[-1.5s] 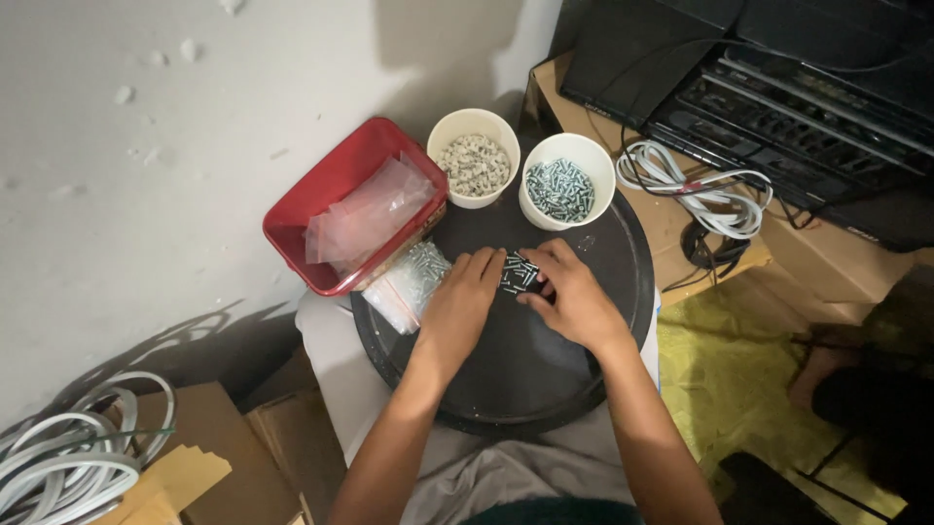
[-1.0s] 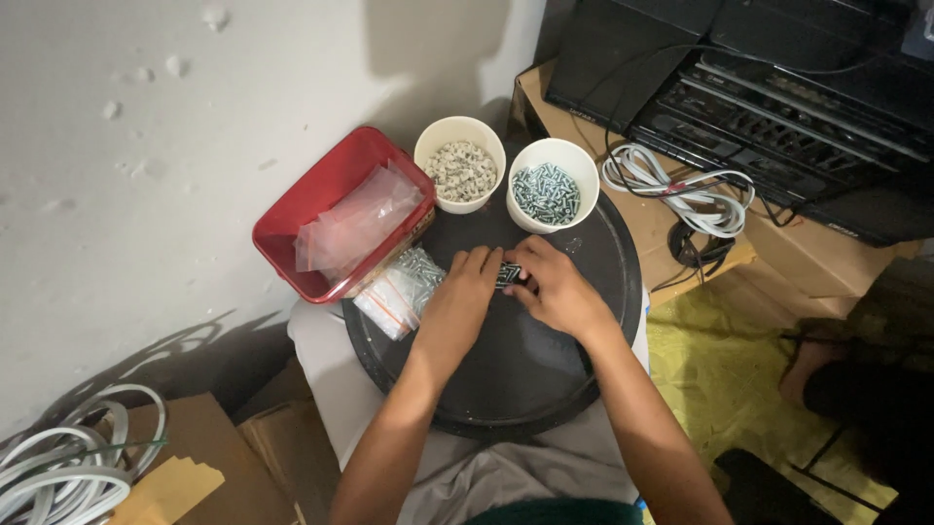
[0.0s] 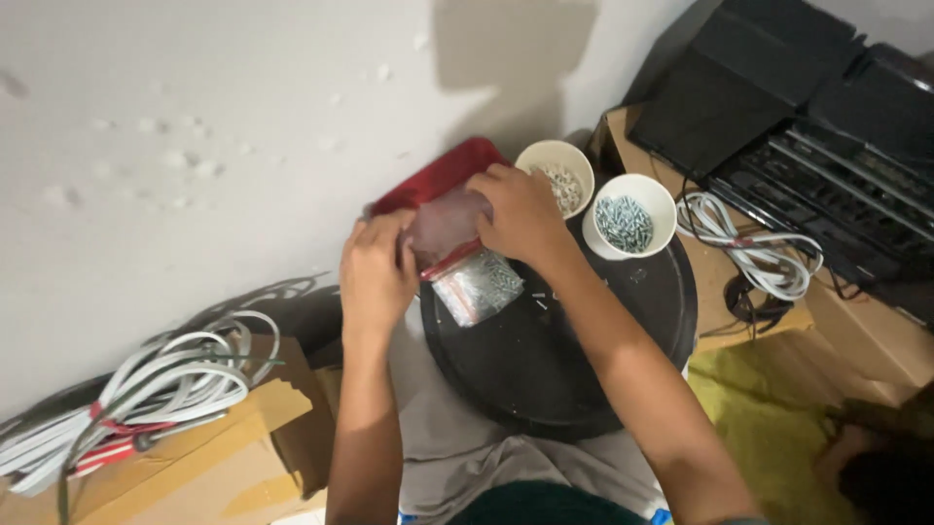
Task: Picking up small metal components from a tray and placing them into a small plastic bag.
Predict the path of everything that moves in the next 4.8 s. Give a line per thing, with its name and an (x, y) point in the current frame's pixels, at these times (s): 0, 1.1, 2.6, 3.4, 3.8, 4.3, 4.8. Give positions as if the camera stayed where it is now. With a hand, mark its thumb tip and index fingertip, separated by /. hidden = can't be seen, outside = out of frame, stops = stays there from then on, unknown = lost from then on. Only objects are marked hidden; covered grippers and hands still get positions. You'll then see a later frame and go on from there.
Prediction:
small clear zip bag: (445, 226) (525, 291) (533, 362) (530, 362) (531, 347) (532, 347) (530, 336)
left hand: (404, 242)/(413, 216) (513, 324)/(519, 316) (556, 386)/(557, 323) (558, 378)/(555, 327) (554, 371)/(557, 316) (557, 371)/(552, 315) (550, 362)/(546, 309)
right hand: (481, 214)/(469, 190) (510, 326)/(523, 319) (548, 351)/(535, 338) (539, 348)/(536, 345) (553, 344)/(551, 344) (561, 350)/(539, 350) (552, 336)/(542, 343)

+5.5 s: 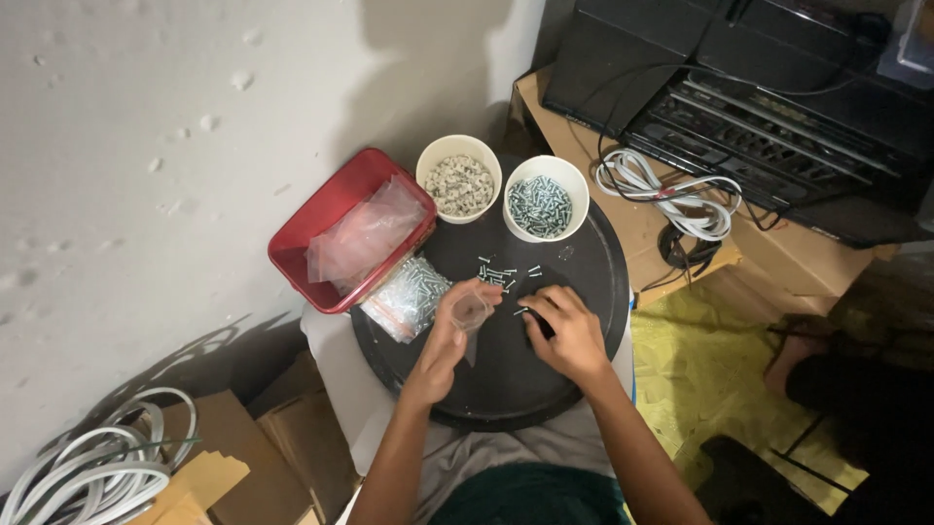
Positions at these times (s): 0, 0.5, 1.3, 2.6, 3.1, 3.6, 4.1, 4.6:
small clear zip bag: (468, 318) (494, 318) (504, 332) (507, 302) (472, 291) (496, 299) (484, 293) (477, 290)
left hand: (459, 331)/(479, 281) (500, 334)/(501, 285) (523, 357)/(519, 297) (529, 326)/(514, 273) (462, 307)/(480, 257) (519, 322)/(500, 265) (494, 308)/(489, 260) (477, 305)/(480, 260)
right hand: (525, 313)/(523, 308) (541, 309)/(538, 307) (527, 330)/(512, 335) (541, 292)/(533, 292) (533, 269)/(534, 268) (537, 277)/(538, 280) (529, 281)/(520, 276) (517, 285)/(519, 282)

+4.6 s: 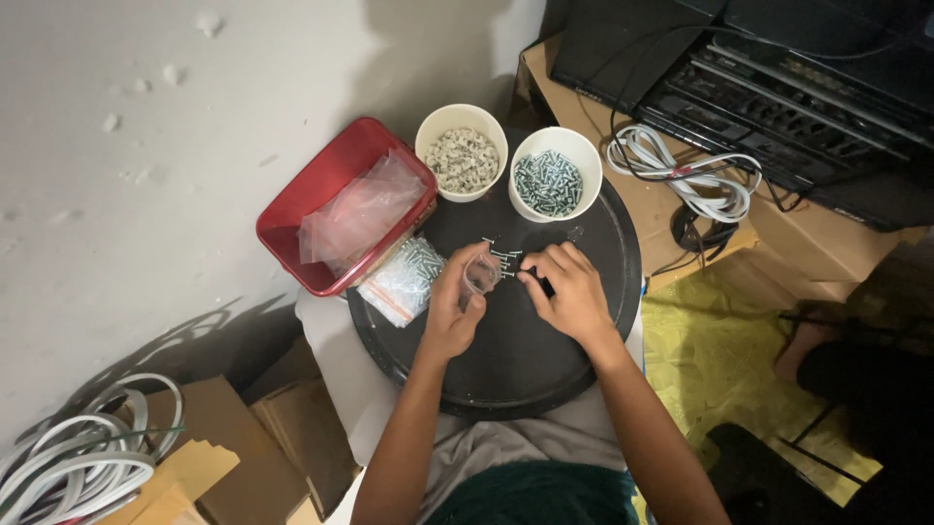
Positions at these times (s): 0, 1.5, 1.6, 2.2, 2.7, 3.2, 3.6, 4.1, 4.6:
small clear zip bag: (480, 277) (496, 284) (498, 285) (484, 280) (492, 283) (500, 284) (485, 279) (493, 282) (502, 286)
left hand: (480, 293)/(484, 244) (515, 299)/(499, 251) (521, 303)/(501, 253) (487, 292)/(486, 247) (514, 298)/(493, 248) (519, 300)/(500, 253) (490, 290)/(488, 247) (513, 295)/(498, 251) (522, 302)/(506, 255)
right hand: (523, 272)/(525, 268) (528, 263)/(530, 264) (532, 261)/(533, 263) (515, 281)/(514, 277) (517, 278)/(523, 281) (543, 271)/(532, 266) (531, 267)/(526, 267) (526, 267)/(528, 269) (541, 272)/(530, 272)

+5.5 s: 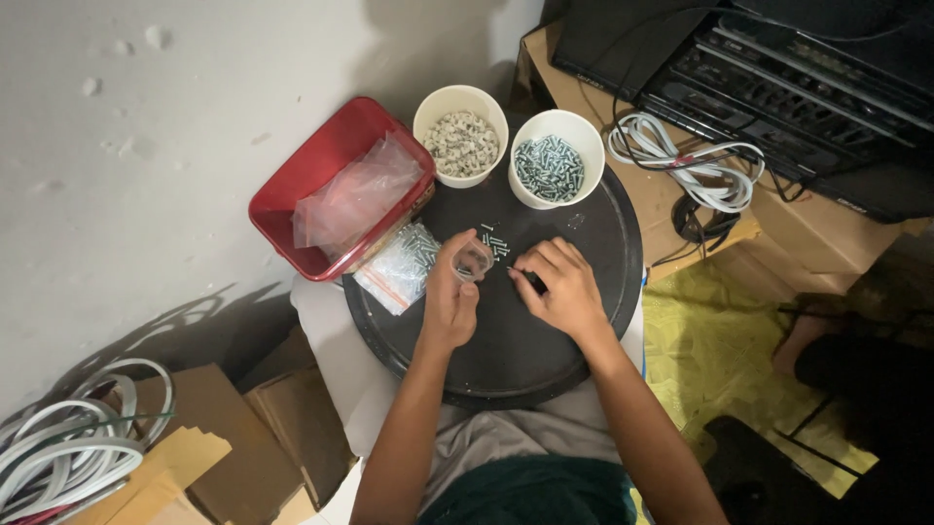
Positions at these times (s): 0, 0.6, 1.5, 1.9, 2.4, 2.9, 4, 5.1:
small clear zip bag: (471, 262) (496, 272) (465, 262) (470, 264) (482, 263) (477, 261) (505, 270) (491, 265)
small pile of silver screws: (495, 246) (495, 246) (496, 245) (502, 249) (504, 241) (519, 242) stops
left hand: (467, 282)/(470, 232) (518, 287)/(498, 239) (460, 276)/(465, 231) (466, 274)/(473, 231) (479, 275)/(483, 233) (481, 276)/(476, 231) (529, 291)/(508, 242) (507, 278)/(496, 238)
right hand: (513, 269)/(518, 271) (540, 261)/(534, 257) (499, 259)/(491, 257) (493, 257)/(482, 231) (505, 253)/(501, 247) (533, 267)/(531, 260) (541, 266)/(542, 266) (521, 265)/(536, 267)

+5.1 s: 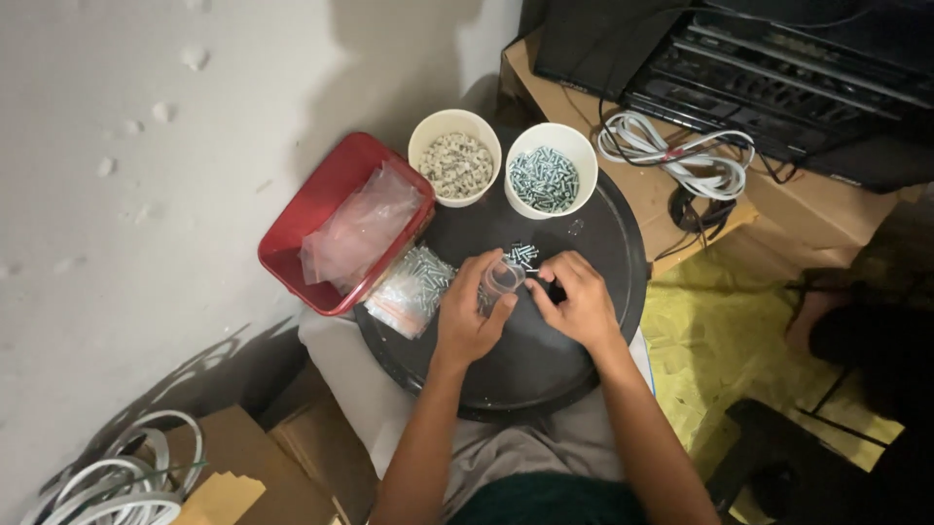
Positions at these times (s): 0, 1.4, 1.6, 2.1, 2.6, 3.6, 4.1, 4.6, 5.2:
small clear zip bag: (499, 281) (500, 282) (497, 280) (498, 281) (499, 282) (520, 291) (487, 279) (492, 279) (512, 289)
left hand: (516, 293)/(501, 254) (517, 293)/(500, 253) (509, 291)/(498, 252) (511, 290)/(499, 251) (513, 290)/(501, 253) (546, 311)/(525, 261) (489, 289)/(485, 248) (500, 290)/(491, 251) (536, 309)/(517, 261)
right hand: (528, 279)/(543, 279) (542, 273)/(538, 266) (530, 276)/(532, 271) (532, 280)/(535, 283) (531, 282)/(539, 278) (549, 286)/(547, 284) (527, 279)/(521, 270) (527, 280)/(530, 276) (548, 286)/(544, 285)

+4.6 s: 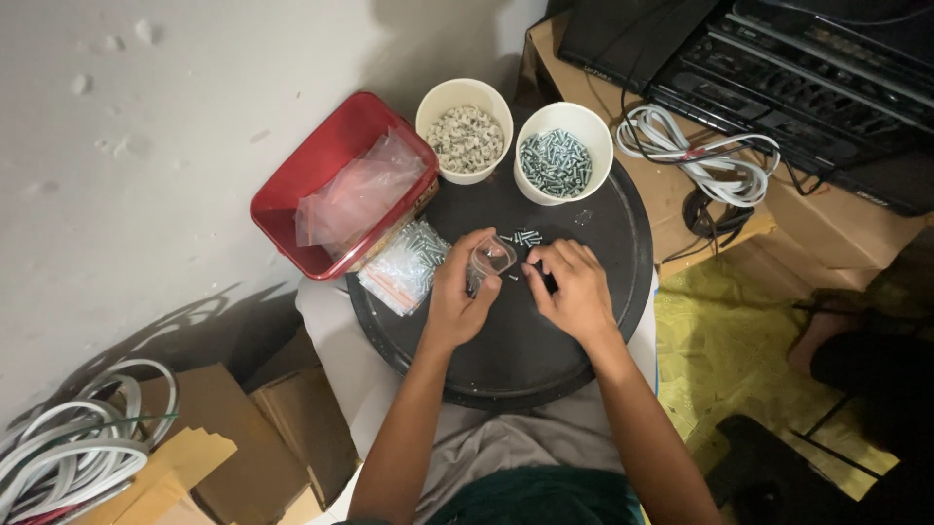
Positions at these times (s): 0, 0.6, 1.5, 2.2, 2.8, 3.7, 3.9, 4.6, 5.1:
small clear zip bag: (489, 261) (510, 273) (497, 265) (504, 267) (498, 265) (503, 269) (497, 264) (506, 272) (504, 269)
left hand: (497, 272)/(491, 231) (533, 296)/(517, 244) (508, 275)/(501, 234) (524, 284)/(510, 238) (509, 276)/(502, 236) (523, 285)/(509, 239) (507, 275)/(502, 235) (529, 289)/(513, 240) (522, 281)/(509, 239)
right hand: (527, 266)/(530, 263) (547, 273)/(544, 272) (522, 275)/(525, 275) (545, 263)/(542, 262) (541, 259)/(542, 253) (557, 255)/(547, 247) (542, 255)/(537, 247) (551, 257)/(552, 259) (558, 246)/(549, 220)

